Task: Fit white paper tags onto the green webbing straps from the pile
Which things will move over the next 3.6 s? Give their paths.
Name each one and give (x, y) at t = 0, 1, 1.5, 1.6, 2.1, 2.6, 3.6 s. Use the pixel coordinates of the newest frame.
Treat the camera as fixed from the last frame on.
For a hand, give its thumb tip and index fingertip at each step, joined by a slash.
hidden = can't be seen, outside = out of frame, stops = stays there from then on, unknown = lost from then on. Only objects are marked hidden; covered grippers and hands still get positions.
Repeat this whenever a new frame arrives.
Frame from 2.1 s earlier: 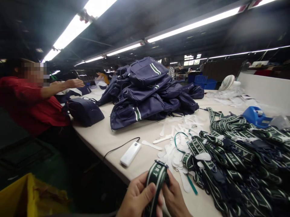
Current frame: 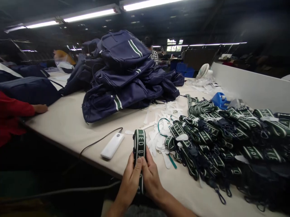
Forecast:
green webbing strap with white lettering: (140, 159) (142, 178) (123, 176) (119, 176) (122, 166) (128, 161) (135, 159)
white paper tag: hidden hidden hidden hidden (151, 153) (142, 146) (127, 156)
left hand: (139, 156)/(138, 148) (143, 182)/(145, 181) unknown
right hand: (142, 157)/(144, 143) (145, 158)/(141, 158) (152, 139)/(150, 137) (149, 141)/(149, 136) (151, 145)/(152, 142) (144, 146)/(143, 149) (137, 159)/(141, 162)

